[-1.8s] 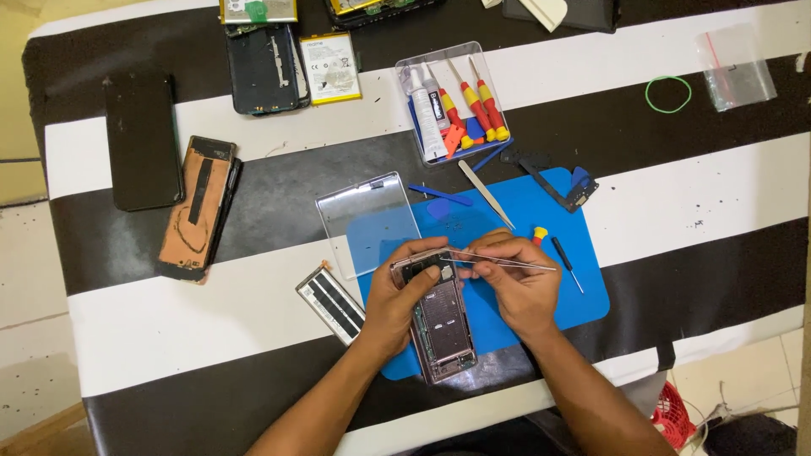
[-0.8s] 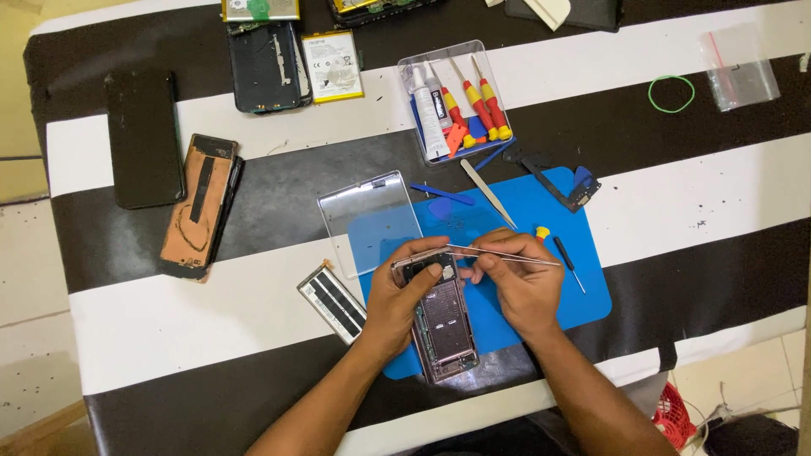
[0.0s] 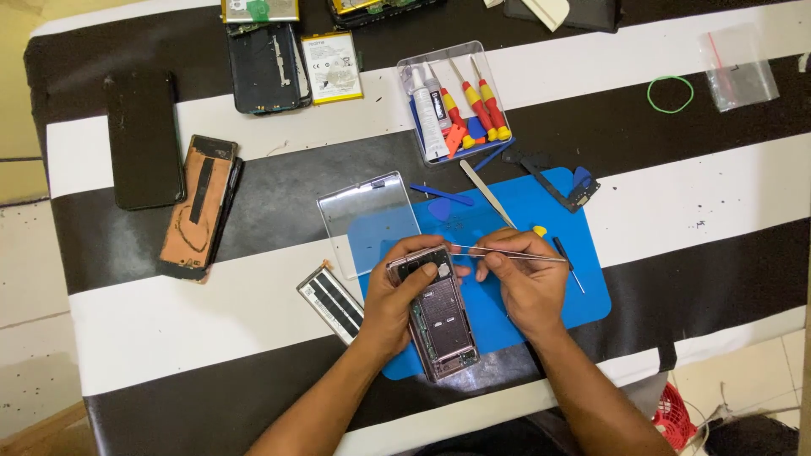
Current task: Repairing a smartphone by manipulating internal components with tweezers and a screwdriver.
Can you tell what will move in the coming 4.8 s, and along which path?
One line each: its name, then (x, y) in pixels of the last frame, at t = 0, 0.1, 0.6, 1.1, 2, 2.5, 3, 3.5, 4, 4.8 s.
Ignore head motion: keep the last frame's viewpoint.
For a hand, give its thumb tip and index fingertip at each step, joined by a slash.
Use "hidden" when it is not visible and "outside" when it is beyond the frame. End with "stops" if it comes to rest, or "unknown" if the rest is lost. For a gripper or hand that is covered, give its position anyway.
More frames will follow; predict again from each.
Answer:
opened pink smartphone chassis: (436, 313) (436, 313) (438, 315) (437, 315) (438, 323) (438, 322) (439, 323) (440, 329) stops
thin metal tweezers: (508, 255) (508, 254) (504, 264) (513, 248) (519, 245) (519, 244) (520, 243) (529, 249) (536, 245) (540, 262)
left hand: (435, 266)/(442, 239) (437, 265)/(443, 242) (439, 264)/(443, 243) (438, 264)/(440, 247) (447, 280)/(458, 248) (449, 281)/(460, 246) (450, 283)/(461, 248) (460, 289)/(473, 256) (464, 292)/(480, 262) (461, 293)/(479, 262)
right hand: (488, 252)/(489, 247) (488, 254)/(490, 249) (476, 260)/(483, 253) (490, 243)/(492, 244) (500, 238)/(498, 242) (502, 239)/(499, 241) (501, 238)/(499, 238) (514, 247)/(510, 246) (517, 248)/(519, 249) (515, 259)/(516, 261)

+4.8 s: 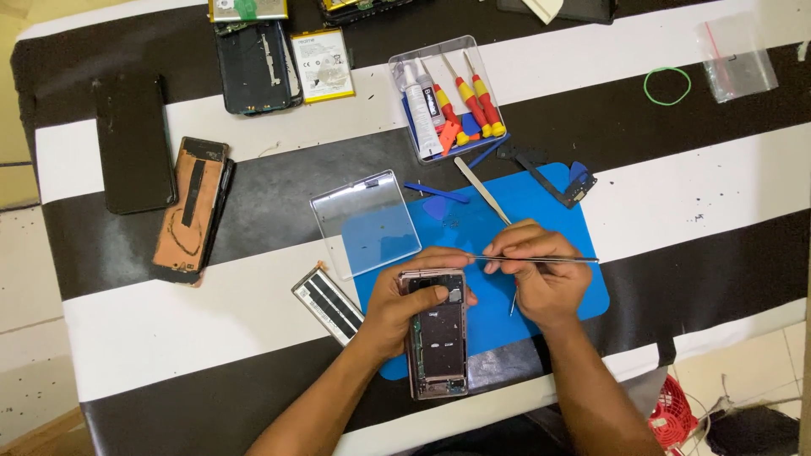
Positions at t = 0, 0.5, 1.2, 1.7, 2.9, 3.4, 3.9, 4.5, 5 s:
thin metal tweezers: (535, 260) (531, 271) (501, 289) (452, 299) (443, 308) (442, 311) (444, 311) (468, 285) (515, 238)
left hand: (455, 292)/(473, 260) (454, 295)/(472, 259) (444, 279)/(451, 253) (431, 274)/(445, 249) (432, 271)/(446, 247) (432, 271)/(446, 247) (433, 272)/(446, 246) (447, 262)/(450, 251) (457, 266)/(451, 253)
right hand: (509, 257)/(511, 259) (500, 263)/(506, 266) (478, 271)/(480, 278) (453, 284)/(460, 289) (451, 278)/(458, 286) (451, 279)/(457, 284) (453, 278)/(459, 284) (462, 273)/(471, 277) (500, 241)/(504, 238)

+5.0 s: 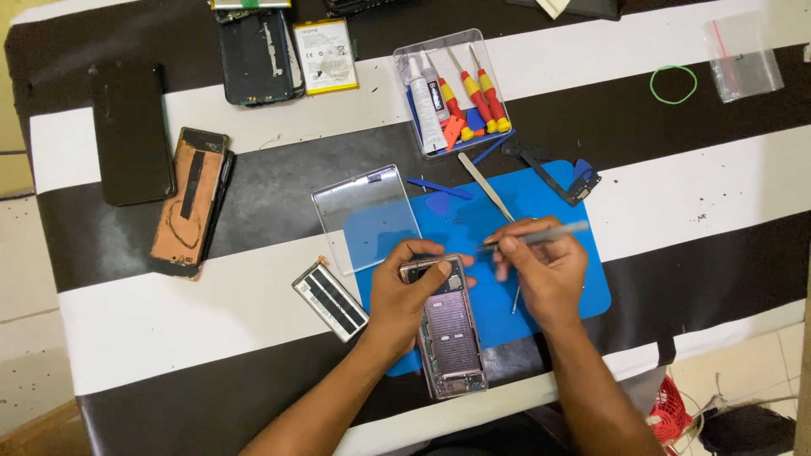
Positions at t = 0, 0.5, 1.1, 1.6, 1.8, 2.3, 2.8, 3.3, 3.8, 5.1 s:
thin metal tweezers: (535, 237) (486, 242) (497, 243) stops
red and yellow screwdriver: (525, 250) (525, 250) (544, 252) (555, 252) (583, 247) (539, 255) (542, 272) (532, 276) (530, 264) (529, 268)
right hand: (505, 239)/(509, 236) (487, 262)/(501, 249) (526, 248)/(540, 206) (533, 264)/(554, 223) (545, 256)/(620, 214) (500, 259)/(574, 226) (498, 270)/(570, 248) (477, 280)/(508, 275) (475, 282)/(525, 264) (472, 276)/(525, 264)

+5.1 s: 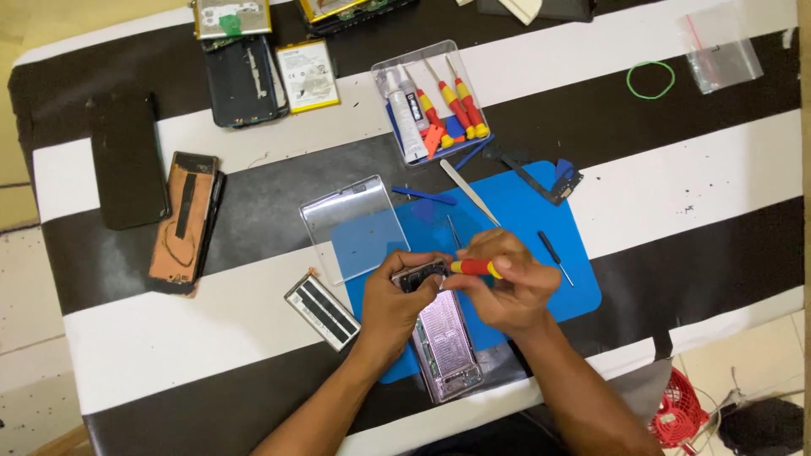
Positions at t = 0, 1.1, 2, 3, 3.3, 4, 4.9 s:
red and yellow screwdriver: (470, 267) (472, 264) (479, 259) (481, 258) (487, 258) (479, 250) (479, 256)
left hand: (444, 275)/(435, 256) (443, 274)/(436, 256) (448, 277)/(441, 257) (443, 277)/(438, 258) (446, 277)/(441, 259) (448, 278)/(441, 258) (432, 283)/(420, 241)
right hand: (454, 280)/(501, 265) (474, 268)/(501, 260) (482, 264)/(501, 245) (461, 269)/(512, 247) (464, 260)/(514, 242) (476, 252)/(507, 224) (478, 252)/(494, 260)

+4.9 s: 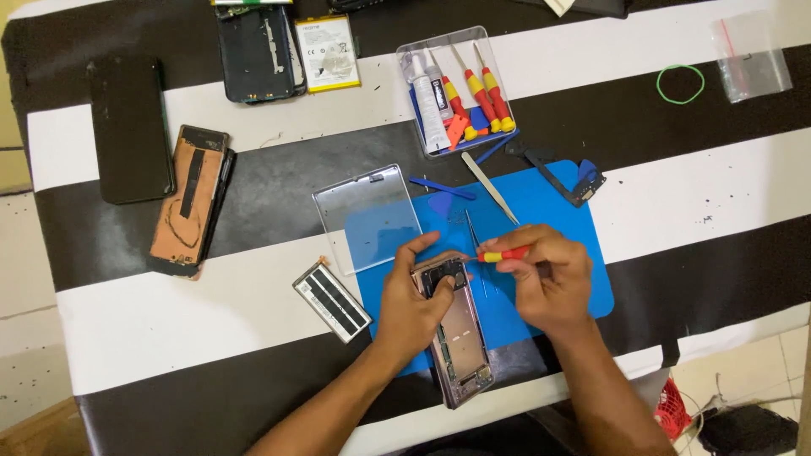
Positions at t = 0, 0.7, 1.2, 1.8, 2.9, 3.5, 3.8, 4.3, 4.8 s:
red and yellow screwdriver: (501, 256) (514, 247) (513, 260) (504, 262) (532, 262) (550, 253) (517, 256) (513, 256) (557, 257)
left hand: (446, 280)/(436, 236) (447, 280)/(437, 238) (447, 281)/(439, 240) (447, 281)/(436, 239) (453, 286)/(442, 237) (462, 285)/(455, 257) (475, 289)/(463, 279) (460, 277)/(453, 276) (420, 257)/(424, 234)
right hand: (499, 252)/(516, 260) (515, 245)/(551, 209) (516, 258)/(533, 237) (504, 256)/(521, 245) (515, 265)/(542, 221) (569, 245)/(596, 213) (538, 249)/(565, 223) (530, 254)/(565, 229) (559, 248)/(602, 216)

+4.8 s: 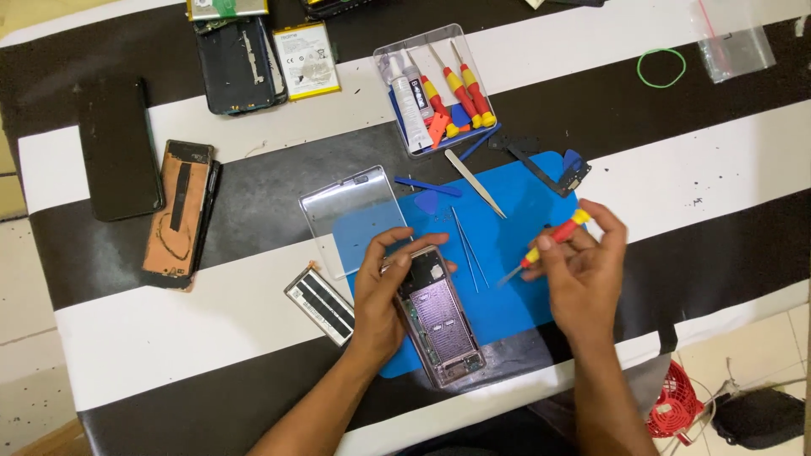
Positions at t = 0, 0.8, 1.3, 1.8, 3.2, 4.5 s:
opened pink smartphone chassis: (437, 317) (439, 338) (438, 326) (433, 326) (419, 302) (428, 308)
thin metal tweezers: (469, 248) (474, 245) (497, 291) (500, 290) (479, 260) (497, 255)
left hand: (404, 255)/(409, 233) (449, 301)/(433, 262) (418, 273)/(405, 247) (431, 282)/(434, 245) (402, 273)/(405, 236) (437, 275)/(417, 238)
right hand: (544, 238)/(585, 204) (477, 269)/(487, 261) (507, 315)/(488, 278) (509, 282)/(496, 231) (455, 242)/(461, 254) (480, 261)/(471, 250)

